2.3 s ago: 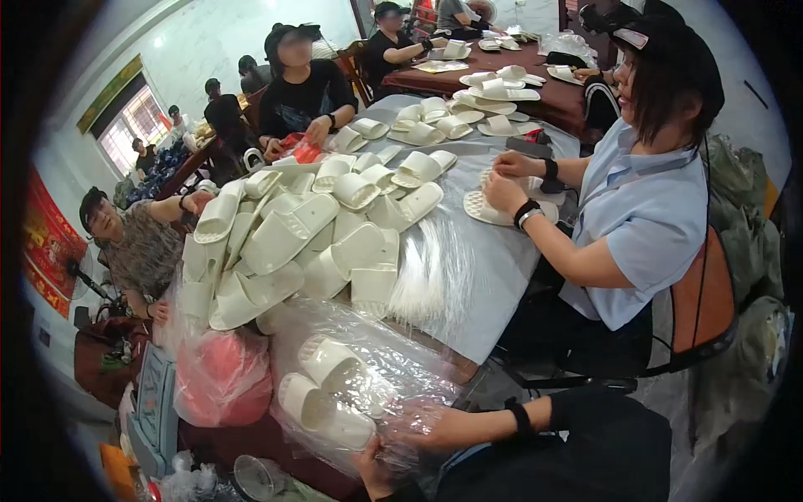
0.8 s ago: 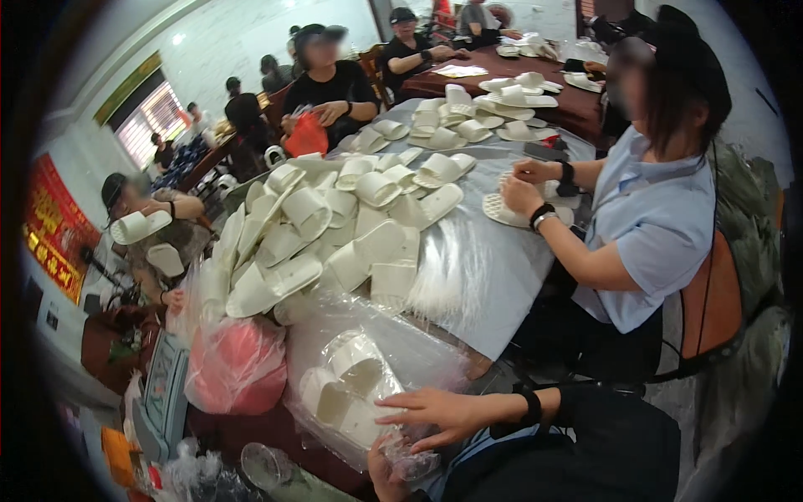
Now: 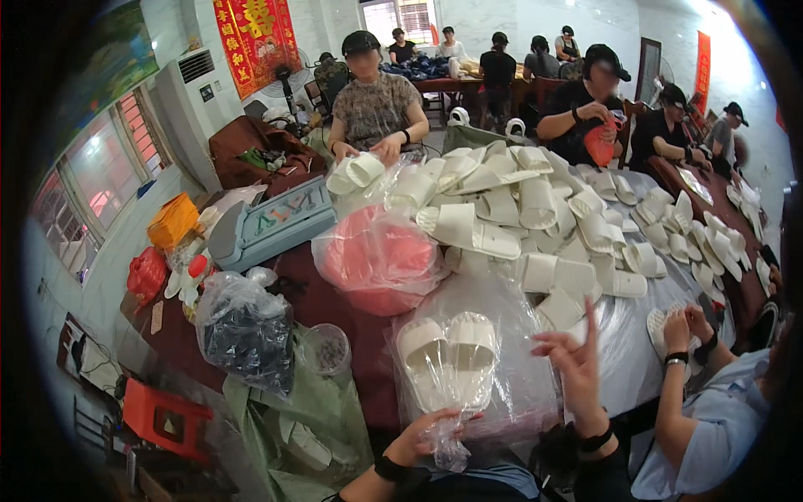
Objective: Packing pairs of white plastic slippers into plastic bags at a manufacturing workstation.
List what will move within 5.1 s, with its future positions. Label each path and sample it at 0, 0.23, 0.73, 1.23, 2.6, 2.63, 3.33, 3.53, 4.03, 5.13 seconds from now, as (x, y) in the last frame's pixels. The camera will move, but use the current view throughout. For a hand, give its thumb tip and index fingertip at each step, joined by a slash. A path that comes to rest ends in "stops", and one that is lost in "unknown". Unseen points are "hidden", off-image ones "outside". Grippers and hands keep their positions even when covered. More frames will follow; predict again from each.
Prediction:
pair of white slippers: (447, 361) (452, 357) (452, 359) (453, 361) (445, 354) (447, 355) (462, 357) (466, 351) (206, 444) (300, 449)
clear plastic bag: (447, 374) (452, 369) (453, 369) (455, 371) (446, 362) (449, 368) (459, 372) (462, 367) (220, 445) (308, 453)
left hand: (451, 413)/(476, 414) (461, 409)/(477, 410) (457, 435)/(471, 420) (449, 436)/(471, 429) (461, 429)/(476, 422) (463, 424)/(479, 420) (451, 403)/(476, 409) (452, 416)/(473, 415) (288, 443)/(286, 429) (338, 468)/(345, 466)
right hand: (556, 348)/(587, 301) (604, 301)/(628, 268) (574, 298)/(600, 268) (507, 331)/(516, 287) (433, 429)/(399, 392) (430, 441)/(393, 409) (467, 454)/(444, 445) (545, 383)/(547, 367) (464, 388)/(469, 363) (453, 394)/(460, 369)

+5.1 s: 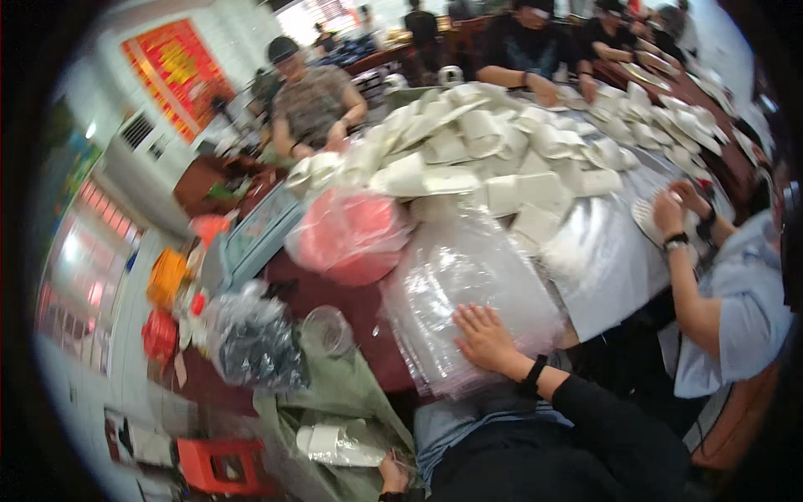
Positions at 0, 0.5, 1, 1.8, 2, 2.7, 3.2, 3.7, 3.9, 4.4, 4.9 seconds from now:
pair of white slippers: (657, 218) (657, 218) (657, 218) (657, 218) (571, 186) (577, 198) (555, 235) (562, 240) (560, 237) (557, 230) (543, 237)
left hand: (385, 450)/(391, 446) (370, 446)/(368, 441) (394, 422)/(378, 408) (466, 351)/(454, 322) (469, 358)/(458, 327) (476, 368)/(468, 343) (474, 369)/(467, 346) (480, 364)/(472, 341) stops
right hand: (458, 340)/(456, 314) (459, 342)/(459, 315) (466, 340)/(460, 310) (548, 244)/(548, 224) (574, 209)/(583, 191) (571, 172)/(582, 151) (564, 203)/(572, 192) (552, 234)/(560, 221) (548, 229)/(550, 221) (555, 217)/(553, 213) (547, 217)/(538, 216)

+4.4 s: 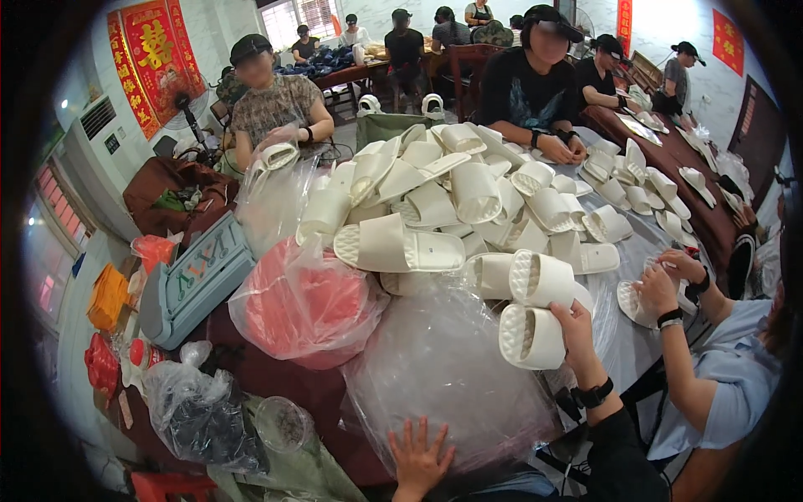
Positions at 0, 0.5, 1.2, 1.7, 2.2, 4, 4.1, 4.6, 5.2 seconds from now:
pair of white slippers: (543, 309) (534, 323) (478, 344) (500, 401) outside (487, 396) (481, 396) (450, 406) (446, 406)
clear plastic bag: (445, 379) (445, 379) (445, 379) (445, 379) (445, 385) (463, 389) (460, 386) (454, 395) (446, 406)
left hand: (452, 451)/(445, 428) (452, 449)/(445, 427) (441, 444)/(432, 422) (432, 441)/(431, 415) (442, 428)/(447, 407) (450, 457)/(419, 423) (444, 452)/(422, 420) (424, 435)/(440, 426) (434, 466)/(447, 445)
right hand: (552, 306)/(548, 298) (547, 312)/(535, 307) (497, 345)/(464, 325) (556, 372)/(533, 371) (528, 466)/(502, 471) (509, 395)/(480, 383) (504, 395)/(475, 383) (468, 427)/(457, 408) (442, 452)/(440, 419)

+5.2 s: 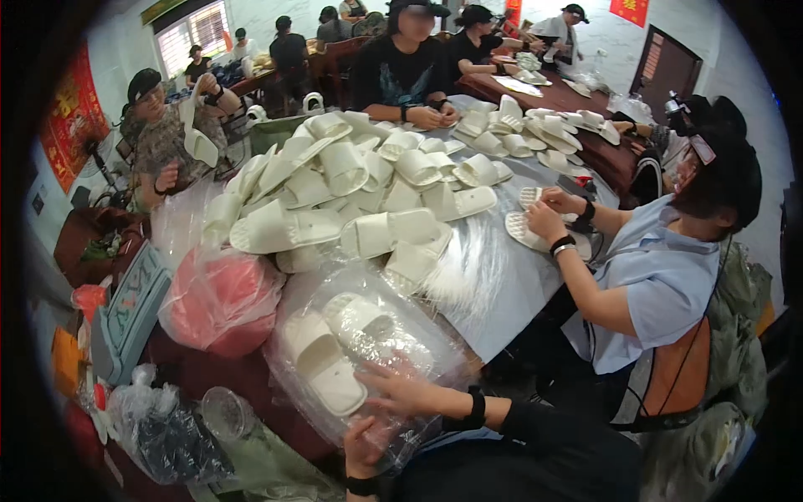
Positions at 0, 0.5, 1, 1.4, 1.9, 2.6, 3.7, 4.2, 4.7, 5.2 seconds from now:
pair of white slippers: (349, 351) (343, 352) (326, 362) (326, 376) (291, 446) outside (287, 498) outside outside (287, 500)
clear plastic bag: (364, 361) (360, 362) (353, 370) (350, 374) (321, 425) outside (294, 498) outside outside (294, 501)
green woven sack: (270, 467) (270, 467) (270, 467) (270, 467) (270, 467) (272, 491) (277, 491) (284, 501) stops
left hand: (367, 419)/(375, 397) (379, 407)/(376, 382) (383, 398)/(399, 388) (395, 395)/(405, 380) (414, 461)/(417, 439) (333, 501)/(331, 493) outside outside outside (319, 495)/(289, 484)
right hand: (371, 404)/(359, 373) (420, 379)/(398, 362) (444, 419)/(429, 413) (442, 382)/(423, 376) (445, 444)/(439, 446) (369, 496)/(345, 498) outside/(369, 501) outside outside outside

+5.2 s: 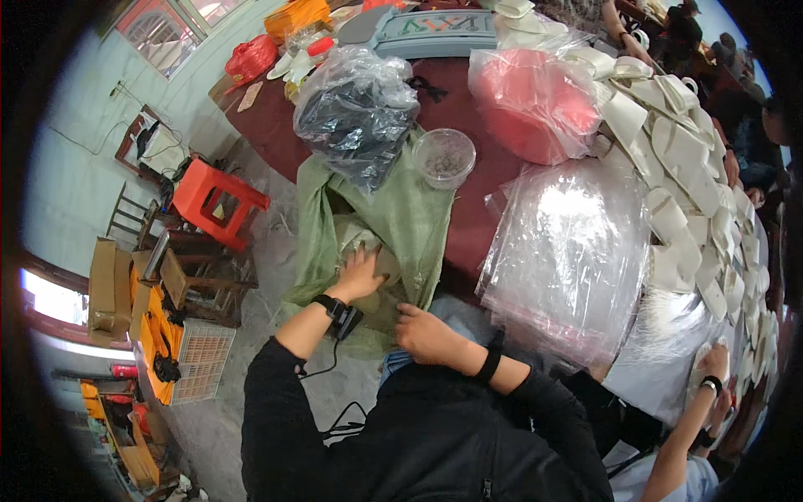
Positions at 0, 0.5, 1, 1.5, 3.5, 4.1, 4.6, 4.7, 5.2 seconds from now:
pair of white slippers: (709, 367) (709, 367) (709, 367) (709, 367) (709, 367) (709, 367) (709, 367) (674, 232) (672, 240)
green woven sack: (370, 251) (356, 249) (370, 239) (426, 217) stops
left hand: (383, 282)/(378, 250) (283, 289)/(276, 268) (394, 342)/(395, 330) (567, 298)/(565, 301) (542, 299)/(557, 277) (545, 299)/(559, 278) (543, 301)/(557, 278) (544, 300)/(558, 278) (539, 306)/(552, 283)
right hand: (410, 344)/(408, 340) (410, 344)/(407, 338) (426, 332)/(415, 317) (467, 341)/(473, 296) unknown

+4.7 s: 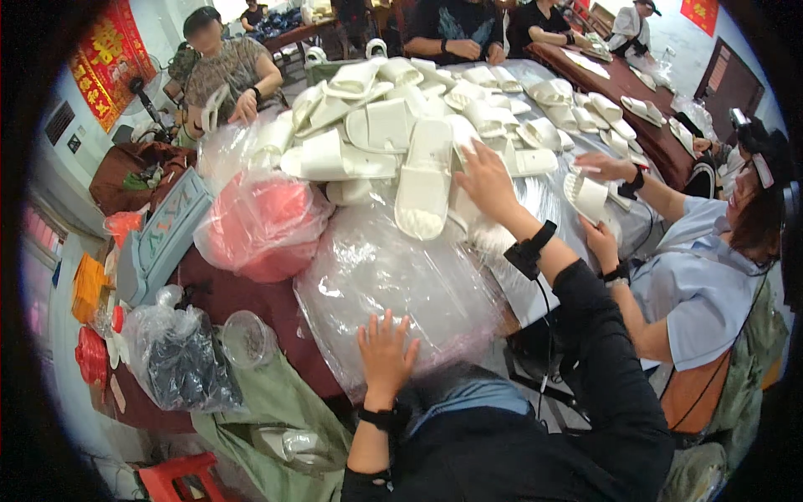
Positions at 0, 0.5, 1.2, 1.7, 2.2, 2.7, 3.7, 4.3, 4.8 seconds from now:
pair of white slippers: (449, 176) (456, 177) (442, 206) (460, 316) (439, 392) (449, 392) (463, 383) (473, 385) (467, 390)
left hand: (415, 342)/(404, 319) (418, 347)/(406, 325) (415, 345)/(405, 323) (394, 377)/(394, 352) (380, 354)/(386, 342) (379, 334)/(385, 316) (387, 345)/(389, 311) (399, 338)/(399, 319) (390, 326)/(394, 307)
right hand: (456, 180)/(461, 152) (452, 170)/(461, 156) (428, 225)/(433, 211) (500, 293)/(485, 311) (454, 367)/(454, 384) (469, 368)/(460, 386) (483, 363)/(468, 372) (500, 353)/(485, 356) (481, 367)/(470, 375)

